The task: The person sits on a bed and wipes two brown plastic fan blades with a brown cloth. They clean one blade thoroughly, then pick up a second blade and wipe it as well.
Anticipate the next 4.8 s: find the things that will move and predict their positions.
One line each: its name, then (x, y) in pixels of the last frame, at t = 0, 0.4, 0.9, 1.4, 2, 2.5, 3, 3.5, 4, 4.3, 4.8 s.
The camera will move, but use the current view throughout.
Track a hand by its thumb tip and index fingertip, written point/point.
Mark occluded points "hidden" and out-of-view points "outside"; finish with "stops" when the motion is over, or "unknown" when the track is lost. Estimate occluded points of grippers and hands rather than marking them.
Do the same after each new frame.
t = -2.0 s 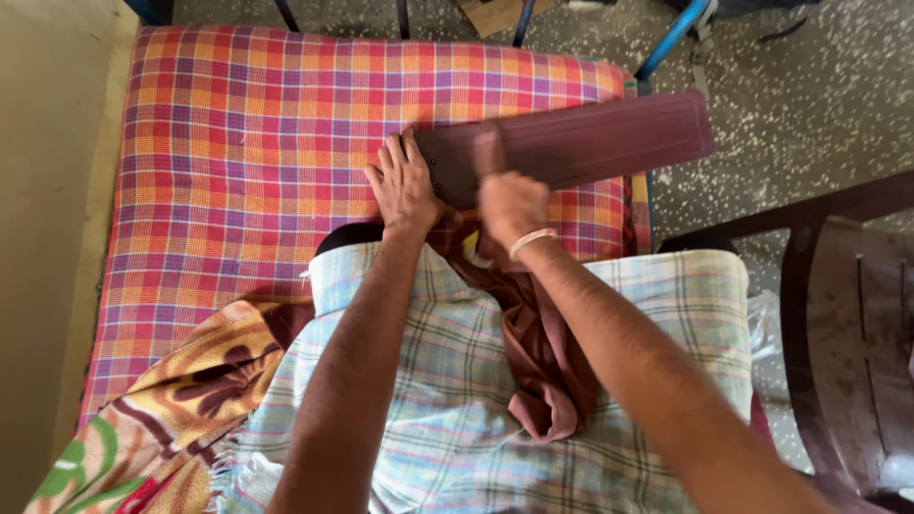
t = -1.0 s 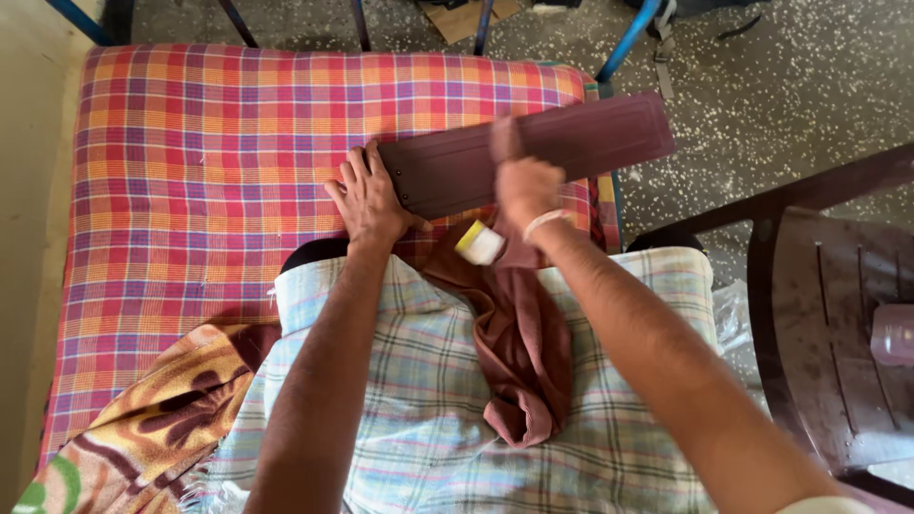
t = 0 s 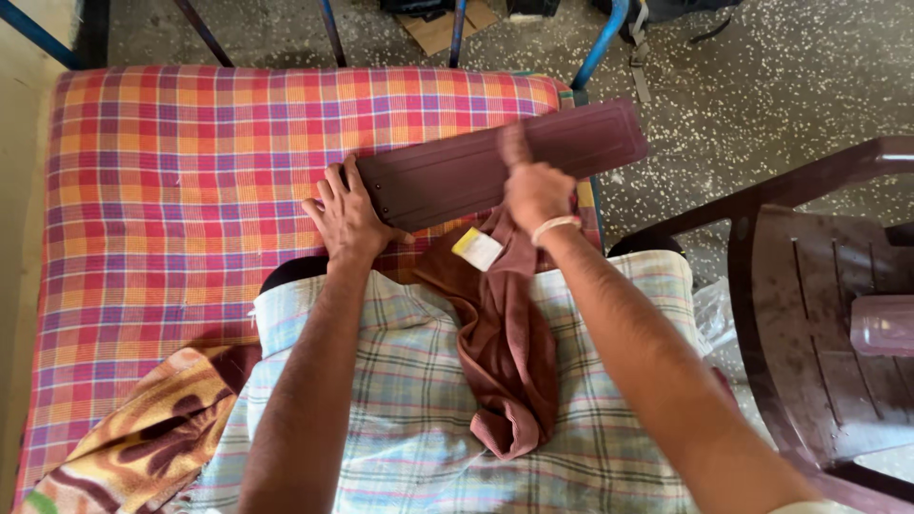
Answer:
brown fan blade: (486, 167) (488, 164) (487, 164) (487, 163) (449, 182) (447, 188) (437, 182) (438, 184) (439, 183) (441, 188) (441, 191)
brown cloth: (500, 317) (499, 320) (501, 325) (505, 329) (479, 350) (509, 344) (501, 337) (501, 336) (501, 332) (502, 323) (505, 326)
left hand: (411, 241)/(348, 153) (411, 240)/(348, 154) (409, 240)/(348, 156) (407, 237)/(347, 153) (427, 243)/(386, 135) (411, 249)/(377, 157) (432, 231)/(398, 144) (437, 233)/(399, 149) (433, 225)/(401, 150) (435, 232)/(399, 153) (441, 237)/(402, 153)
right hand: (507, 179)/(503, 148) (493, 180)/(486, 159) (502, 203)/(490, 145) (492, 215)/(492, 172) (509, 226)/(492, 176) (508, 229)/(498, 185) (482, 223)/(463, 179) (473, 214)/(465, 172) (466, 205)/(457, 161) (469, 196)/(468, 191) (505, 187)/(489, 144)

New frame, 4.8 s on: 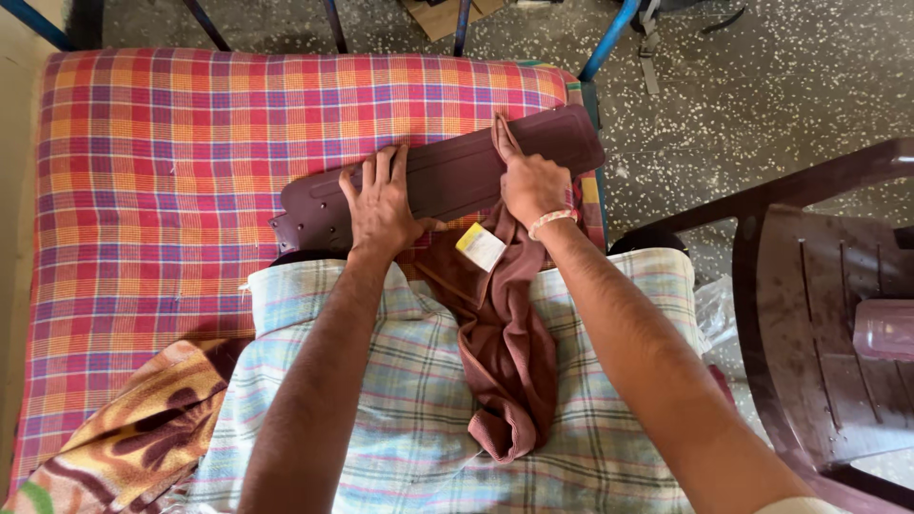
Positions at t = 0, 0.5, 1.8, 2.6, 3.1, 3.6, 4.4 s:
right hand: (506, 176)/(490, 130) (524, 166)/(509, 124) (515, 185)/(517, 170) (496, 209)/(490, 198) (496, 215)/(486, 196) (503, 223)/(498, 200) (562, 184)/(555, 168)

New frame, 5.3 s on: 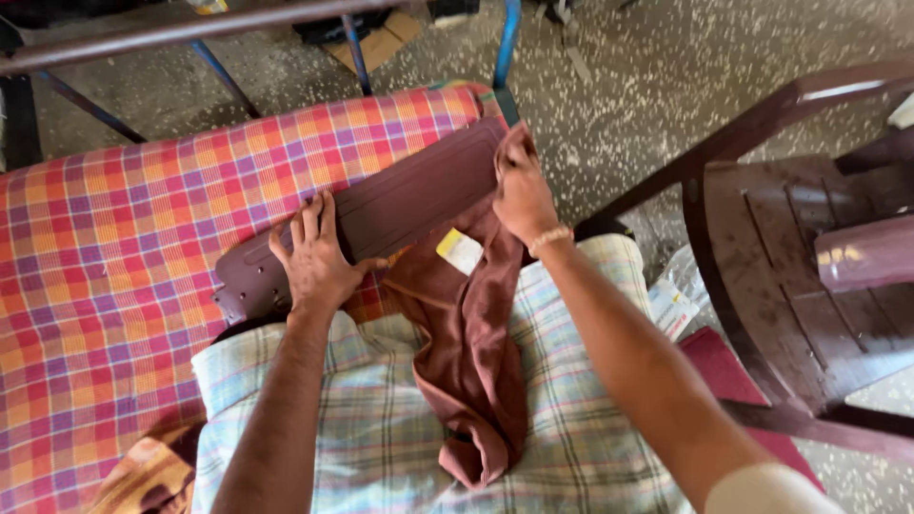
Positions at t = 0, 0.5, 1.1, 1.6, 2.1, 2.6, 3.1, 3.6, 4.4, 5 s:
brown fan blade: (374, 216) (370, 215) (370, 212) (373, 213) (371, 209) (342, 165) (365, 208) (363, 209) (417, 182) (420, 182)
brown cloth: (466, 317) (465, 313) (465, 303) (470, 309) (468, 331) (484, 333) (480, 314) (472, 331) (456, 361) (446, 366)
left hand: (384, 264)/(322, 187) (384, 265)/(324, 188) (384, 264)/(322, 187) (386, 261)/(324, 186) (383, 262)/(320, 189) (329, 220)/(331, 221) (372, 249)/(363, 246) (309, 279)/(206, 269) (313, 272)/(266, 240) (283, 263)/(293, 267)
right hand: (500, 185)/(497, 165) (491, 184)/(491, 156) (469, 166)/(474, 132) (448, 174)/(446, 173) (436, 213)/(421, 207) (547, 229)/(528, 213) (563, 206)/(548, 187) (478, 157)/(468, 151) (358, 221)/(346, 177) (318, 318)/(287, 281)

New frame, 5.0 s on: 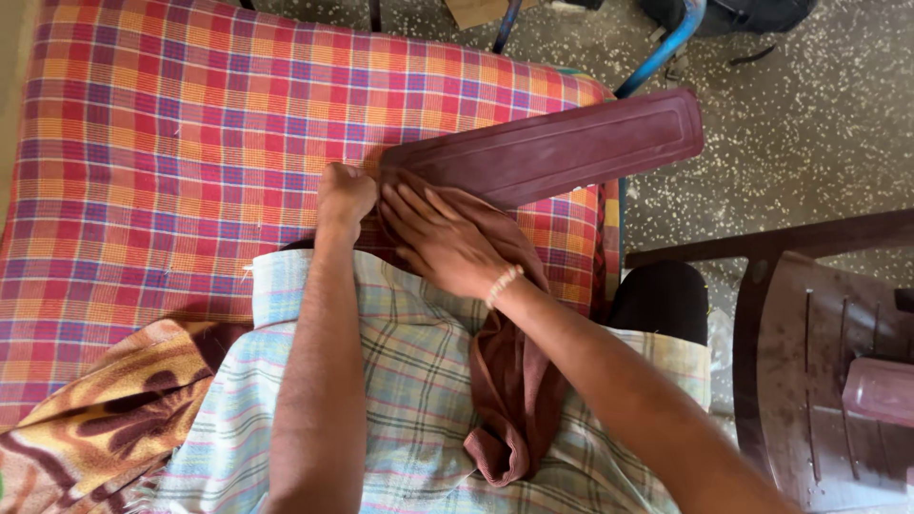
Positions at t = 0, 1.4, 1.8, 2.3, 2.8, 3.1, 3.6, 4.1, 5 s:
brown cloth: (511, 343) (522, 332) (526, 318) (532, 331) (544, 411) (555, 477) (527, 317) (498, 322) (514, 294)
left hand: (365, 183)/(372, 190) (368, 166)/(364, 160) (369, 169)/(371, 165) (370, 170)/(375, 170) (364, 176)/(377, 175) (363, 174)/(378, 170) (360, 159)/(358, 164) (367, 161)/(364, 160) (362, 167)/(371, 170)
right hand: (402, 250)/(387, 203) (466, 212)/(451, 196) (580, 199)/(540, 185) (557, 220)/(544, 197) unknown

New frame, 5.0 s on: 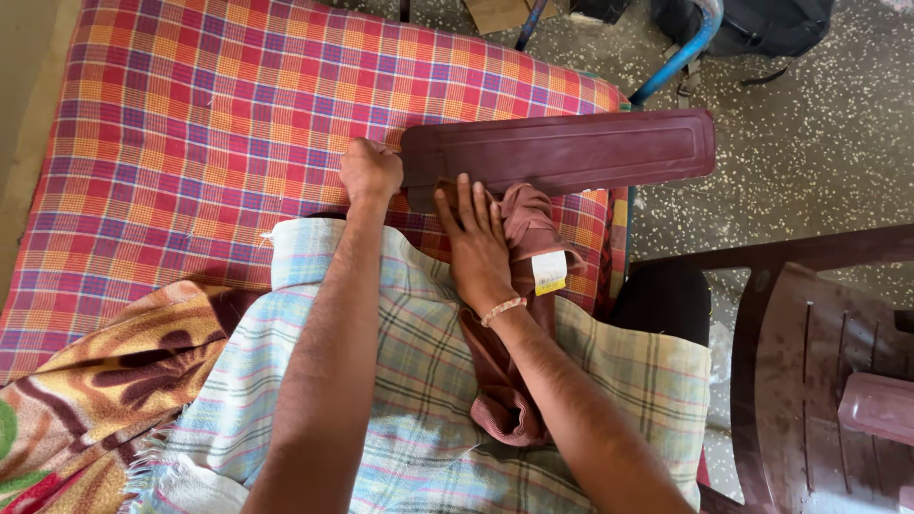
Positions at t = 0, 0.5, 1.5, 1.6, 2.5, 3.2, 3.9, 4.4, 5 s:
brown fan blade: (547, 156) (551, 157) (549, 156) (552, 160) (549, 162) (537, 161) (537, 160) (504, 163) (493, 165)
brown cloth: (526, 286) (512, 311) (512, 274) (514, 274) (512, 323) (502, 273) (505, 264) (514, 307) (548, 294)
left hand: (385, 156)/(393, 160) (391, 153)/(387, 154) (387, 156)/(389, 156) (388, 154)/(388, 154) (386, 158)/(390, 158) (358, 135)/(361, 158) (386, 149)/(380, 161) (393, 156)/(328, 155) (400, 164)/(326, 158)
right hand: (468, 240)/(445, 187) (478, 187)/(434, 134) (434, 225)/(407, 182) (433, 227)/(401, 184) (492, 196)/(458, 141) (387, 208)/(378, 148) (420, 197)/(399, 144) (504, 189)/(497, 128) (597, 148)/(627, 119)

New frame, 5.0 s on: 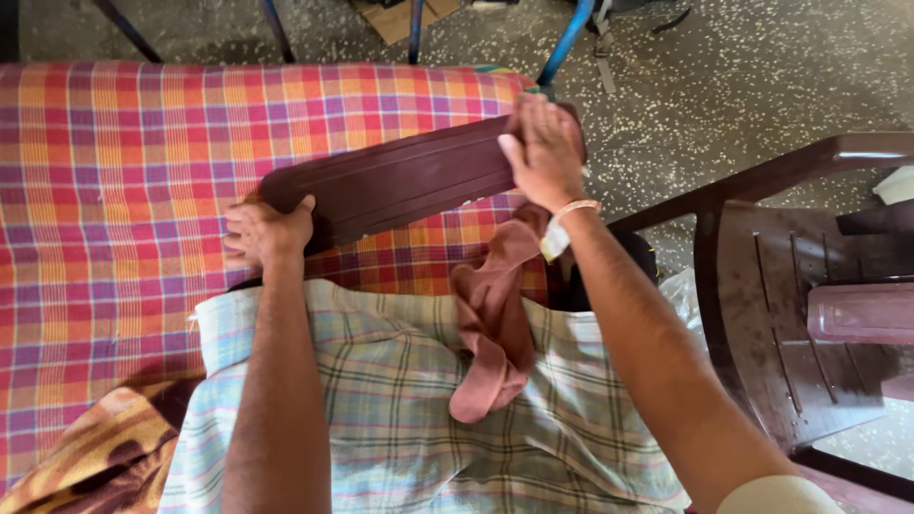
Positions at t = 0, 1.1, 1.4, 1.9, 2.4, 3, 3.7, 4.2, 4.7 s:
brown fan blade: (411, 177) (413, 175) (414, 179) (413, 178) (411, 178) (428, 174) (389, 190) (374, 197) (374, 196)
brown cloth: (497, 293) (511, 293) (508, 301) (513, 295) (516, 280) (508, 304) (509, 310) stops
left hand: (315, 202)/(237, 217) (317, 200)/(239, 214) (316, 199)/(241, 214) (315, 201)/(234, 213) (313, 202)/(234, 213) (442, 205)/(403, 145) (398, 227)/(365, 167) (438, 208)/(406, 166) (447, 211)/(409, 166)
right hand: (503, 138)/(526, 101) (544, 136)/(578, 110) (529, 166)/(568, 140) (525, 190)/(547, 155) (620, 183)/(605, 178) (515, 172)/(510, 174) (505, 238)/(491, 188) (519, 211)/(511, 178) (528, 198)/(522, 168)

